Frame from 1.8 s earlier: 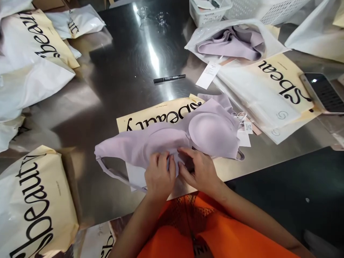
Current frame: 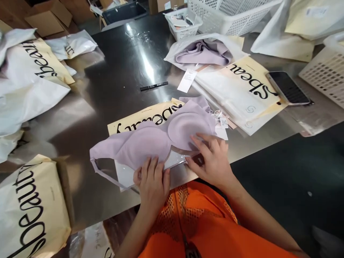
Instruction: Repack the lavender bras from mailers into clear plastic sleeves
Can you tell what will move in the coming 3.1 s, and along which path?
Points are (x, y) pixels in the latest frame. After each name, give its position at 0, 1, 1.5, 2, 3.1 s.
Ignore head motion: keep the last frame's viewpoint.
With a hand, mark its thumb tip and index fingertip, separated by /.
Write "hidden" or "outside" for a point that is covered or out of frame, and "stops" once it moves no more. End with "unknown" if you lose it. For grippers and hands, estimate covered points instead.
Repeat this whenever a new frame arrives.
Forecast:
lavender bra with tags: (167, 136) (169, 136) (160, 138) (165, 137) (167, 139)
left hand: (165, 169)/(163, 162) (103, 169)/(95, 165) (117, 164)/(113, 155) (118, 145)/(111, 136) (134, 147)/(132, 157)
right hand: (189, 157)/(191, 150) (201, 165)/(205, 172) (160, 158)/(154, 152) (155, 144)/(154, 144) (151, 170)/(153, 175)

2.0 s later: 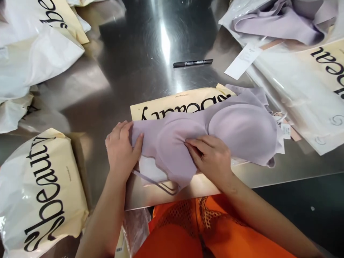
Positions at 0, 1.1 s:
left hand: (141, 134)/(134, 122) (162, 142)/(157, 151)
right hand: (189, 142)/(187, 142) (178, 171)/(181, 178)

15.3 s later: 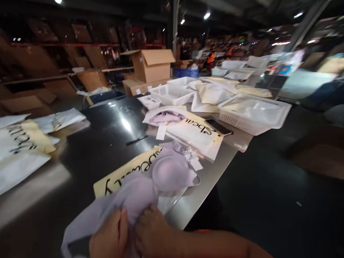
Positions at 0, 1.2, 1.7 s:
right hand: (130, 238)/(140, 233) (155, 225)/(152, 220) (156, 227)/(153, 220)

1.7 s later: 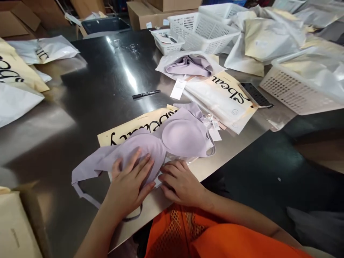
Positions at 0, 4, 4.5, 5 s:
lavender bra with tags: (160, 145) (158, 140) (147, 123) (161, 156)
right hand: (162, 186)/(159, 179) (212, 85)/(212, 87) (227, 62)/(232, 62) (254, 104)/(252, 106)

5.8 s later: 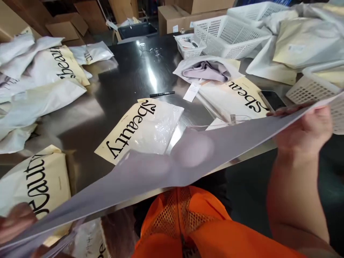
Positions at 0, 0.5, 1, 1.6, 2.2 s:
lavender bra with tags: (172, 161) (170, 143) (173, 142) (170, 145) (170, 144)
right hand: (297, 102)/(299, 109) (232, 96)/(237, 99) (215, 115)/(222, 98) (172, 156)/(166, 154) (161, 156)/(161, 156)

